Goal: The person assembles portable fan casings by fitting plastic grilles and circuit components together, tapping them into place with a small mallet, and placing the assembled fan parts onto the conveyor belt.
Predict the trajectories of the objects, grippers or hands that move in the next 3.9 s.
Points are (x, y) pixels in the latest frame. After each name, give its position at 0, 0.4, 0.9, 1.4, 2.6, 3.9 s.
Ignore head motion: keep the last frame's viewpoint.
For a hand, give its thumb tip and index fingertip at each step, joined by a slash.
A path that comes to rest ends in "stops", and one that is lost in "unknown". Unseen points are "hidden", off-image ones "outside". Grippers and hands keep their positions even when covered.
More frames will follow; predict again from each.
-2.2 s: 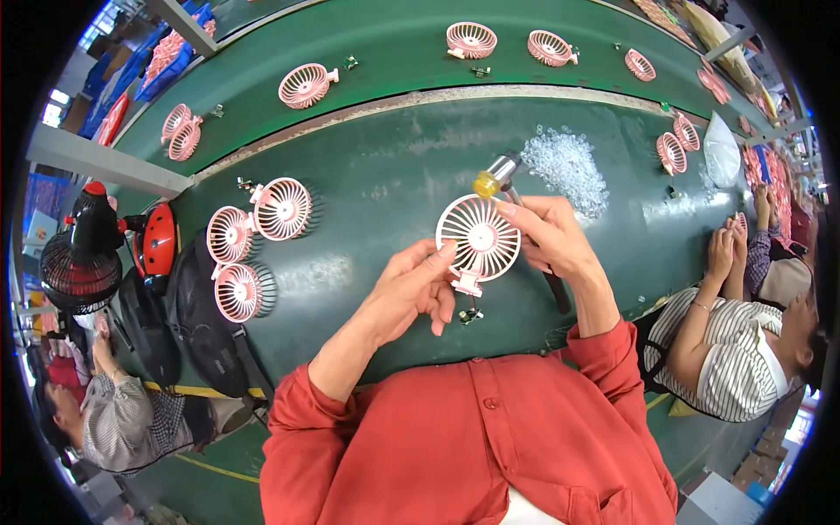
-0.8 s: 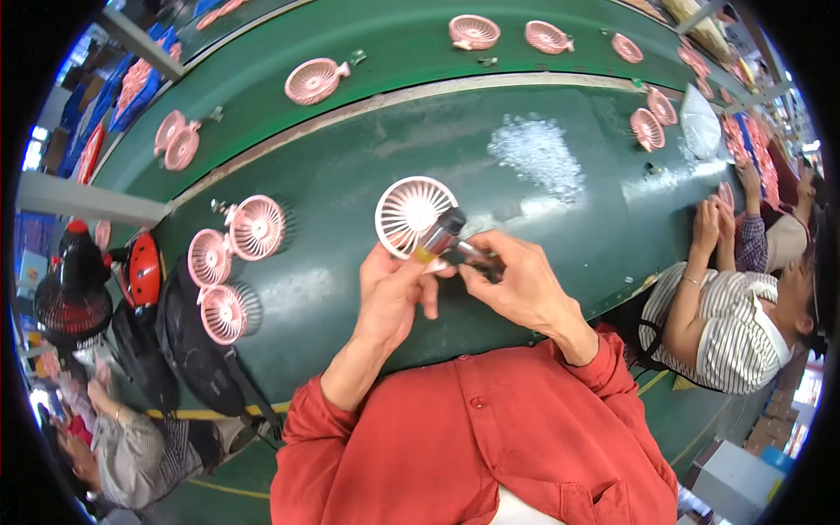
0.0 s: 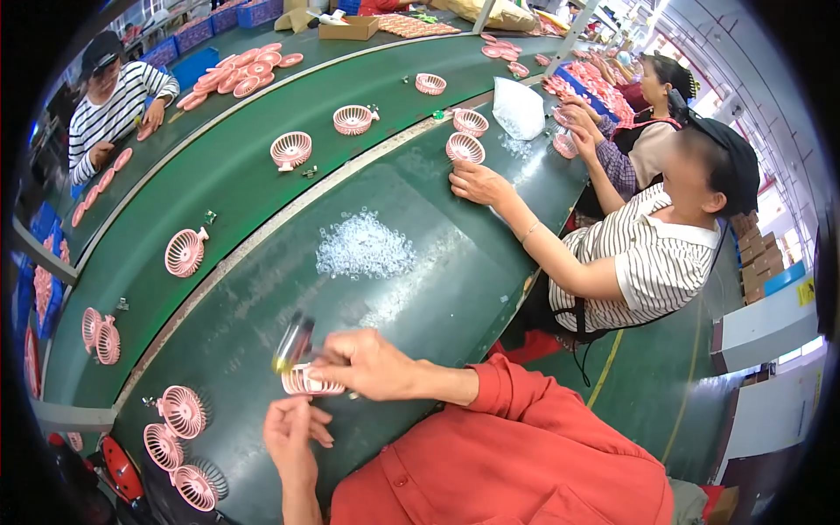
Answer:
small mallet with yellow tip: (322, 357) (345, 330) (373, 352) (377, 275) (370, 358) (419, 318)
pink fan casing with circuit board: (312, 379) (320, 376) (309, 384) (310, 408) (322, 397) (130, 337)
left hand: (302, 406)/(304, 399) (344, 395)/(331, 375) (341, 397)/(327, 380) (329, 421)/(317, 407) (348, 404)/(307, 368) (146, 335)/(127, 323)
right hand: (314, 376)/(319, 370) (343, 342)/(355, 333) (371, 351)/(367, 338) (363, 276)/(371, 272) (337, 347)/(335, 365) (383, 310)/(380, 321)

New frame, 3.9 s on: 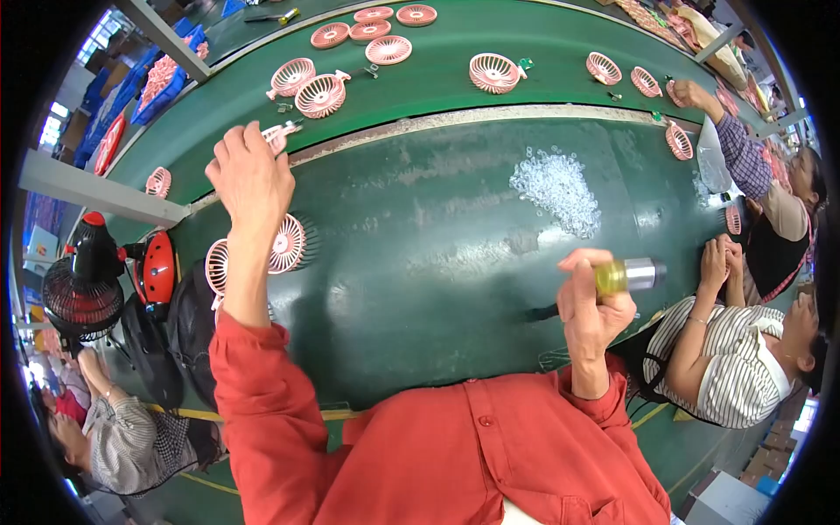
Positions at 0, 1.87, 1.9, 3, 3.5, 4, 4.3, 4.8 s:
small mallet with yellow tip: (597, 289) (507, 235) (508, 237) (502, 267) stops
pink fan casing with circuit board: (266, 140) (376, 103) stops
pink fan casing with circuit board: (320, 94) (320, 94) (320, 94) (436, 276) stops
left hand: (283, 149)/(266, 127) (420, 308)/(408, 295) (425, 312)/(414, 294) (435, 291)/(433, 276) (439, 302)/(439, 285) (441, 307)/(445, 277) (453, 319)/(456, 290) (453, 315)/(455, 291)
right hand: (578, 262)/(565, 270) (501, 242)/(500, 218) (504, 245)/(503, 218) (470, 321)/(456, 297) (465, 318)/(460, 304) (477, 324)/(470, 312) (477, 321)/(480, 318) (474, 324)/(480, 321)

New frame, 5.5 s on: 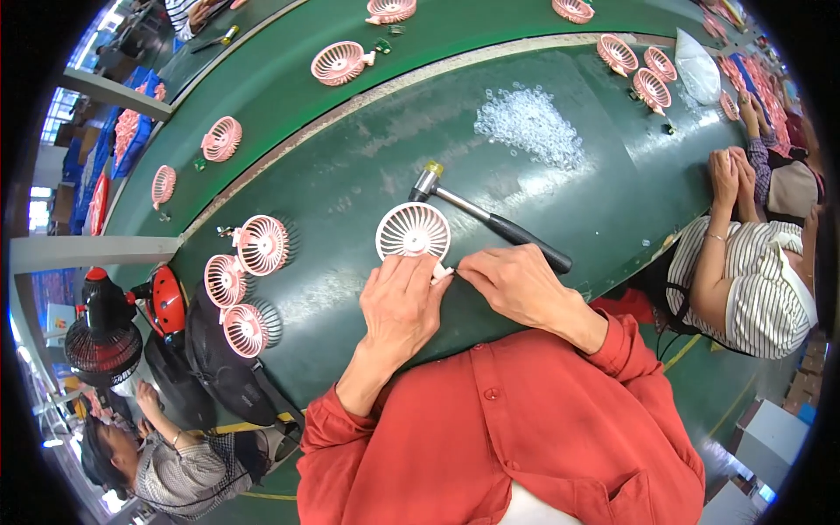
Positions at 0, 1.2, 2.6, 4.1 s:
small mallet with yellow tip: (487, 218) (487, 210) (514, 224) (500, 237)
pink fan casing with circuit board: (413, 238) (410, 264) (421, 270) (435, 270)
left hand: (442, 279)/(435, 259) (442, 284)/(427, 261) (451, 289)/(411, 235) (463, 291)/(428, 235)
right hand: (470, 276)/(468, 266) (482, 209)/(484, 195) (489, 205)/(482, 218) (477, 218)/(471, 235)

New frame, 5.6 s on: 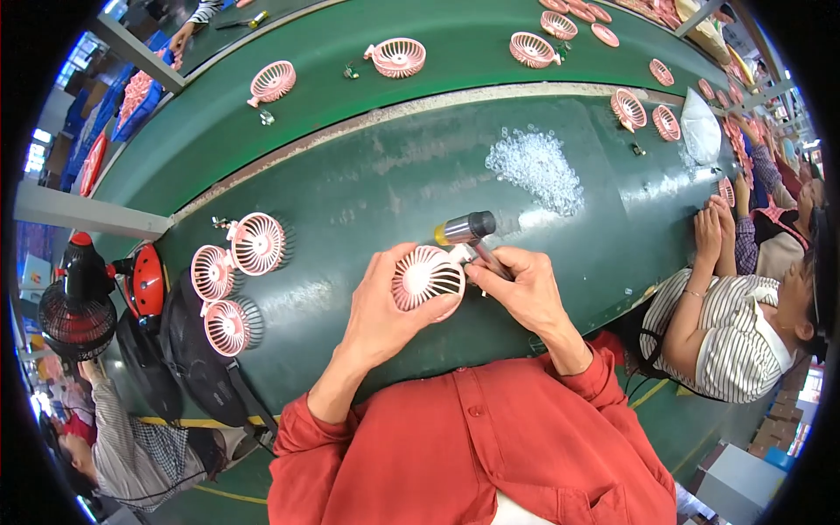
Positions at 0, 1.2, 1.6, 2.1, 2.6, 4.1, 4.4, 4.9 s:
small mallet with yellow tip: (496, 266) (576, 233) (520, 235) (496, 230) (493, 276) (479, 317) (480, 315) (471, 327)
pink fan casing with circuit board: (428, 282) (339, 77) stops
pink fan casing with circuit board: (398, 58) (451, 98) (461, 233) (442, 250) (422, 230) (425, 228) (434, 232) (457, 249)
left hand: (443, 295)/(412, 249) (467, 128)/(455, 125) (423, 270)/(420, 241) (420, 271)/(443, 270) (415, 260)/(415, 257) (444, 282)/(426, 246) (444, 284)/(408, 243) (443, 307)/(389, 250)
right hand: (471, 269)/(491, 281) (546, 217)/(531, 216) (496, 225)/(491, 236) (474, 212)/(479, 245) (457, 285)/(461, 290) (470, 317)/(457, 285) (473, 308)/(465, 285) (473, 311)/(450, 282)

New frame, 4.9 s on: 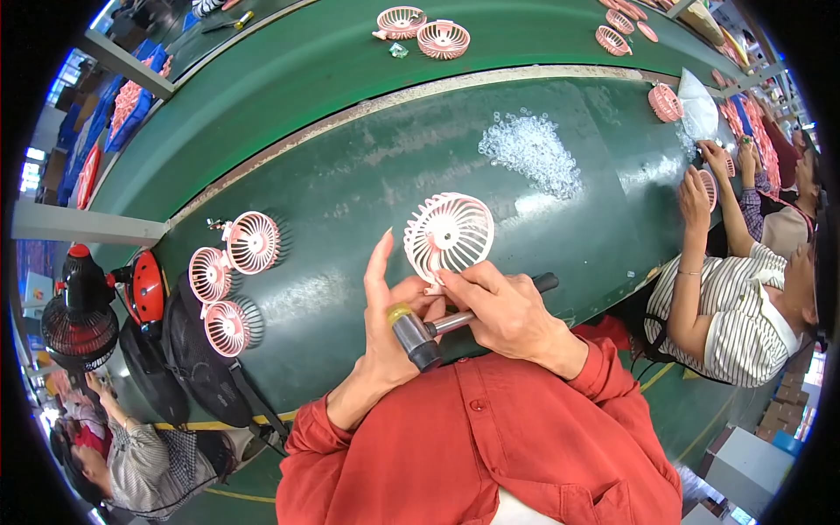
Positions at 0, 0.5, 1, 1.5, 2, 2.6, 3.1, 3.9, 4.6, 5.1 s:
small mallet with yellow tip: (470, 316) (474, 315) (493, 287) (474, 271) (470, 283) (468, 296) (531, 233) (511, 265) (505, 174) (517, 249)
pink fan casing with circuit board: (450, 236) (461, 237) (429, 231) (418, 221) (417, 223) (419, 245) (389, 311) (432, 280) (407, 288) (437, 292)
left hand: (440, 296)/(382, 241) (437, 285)/(406, 240) (419, 276)/(376, 233) (416, 266)/(404, 233) (421, 268)/(383, 233) (428, 281)/(401, 242) (444, 304)/(425, 267) (448, 307)/(453, 280) (436, 303)/(422, 274) (451, 309)/(431, 251)
right hand: (472, 300)/(446, 271) (474, 302)/(456, 276) (482, 287)/(467, 262) (446, 291)/(453, 242) (460, 294)/(460, 265) (463, 296)/(451, 278) (480, 243)/(484, 247) (511, 260)/(511, 257) (496, 170)/(507, 169) (495, 231)/(482, 240)

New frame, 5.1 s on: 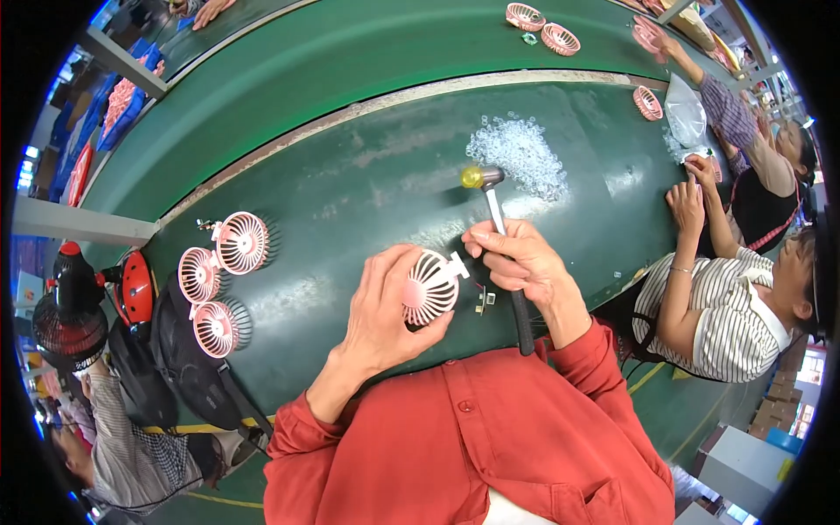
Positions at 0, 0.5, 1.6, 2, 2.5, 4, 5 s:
small mallet with yellow tip: (504, 249) (494, 258) (476, 256) (452, 259) (473, 222) (458, 266) (480, 234)
pink fan casing with circuit board: (425, 286) (437, 292) (246, 106) stops
pink fan casing with circuit board: (241, 243) (241, 243) (237, 240) (402, 262) (429, 255) (385, 237) (406, 270)
left hand: (438, 309)/(418, 251) (449, 311)/(430, 250) (268, 241)/(254, 249) (401, 262)/(408, 242) (390, 266)/(400, 258) (391, 262)/(405, 259) (424, 298)/(422, 274)
right hand: (482, 231)/(469, 241) (471, 239)/(457, 256) (451, 254)/(446, 255) (426, 279)/(428, 253) (453, 213)/(447, 233) (441, 283)/(446, 271) (466, 237)/(468, 216)

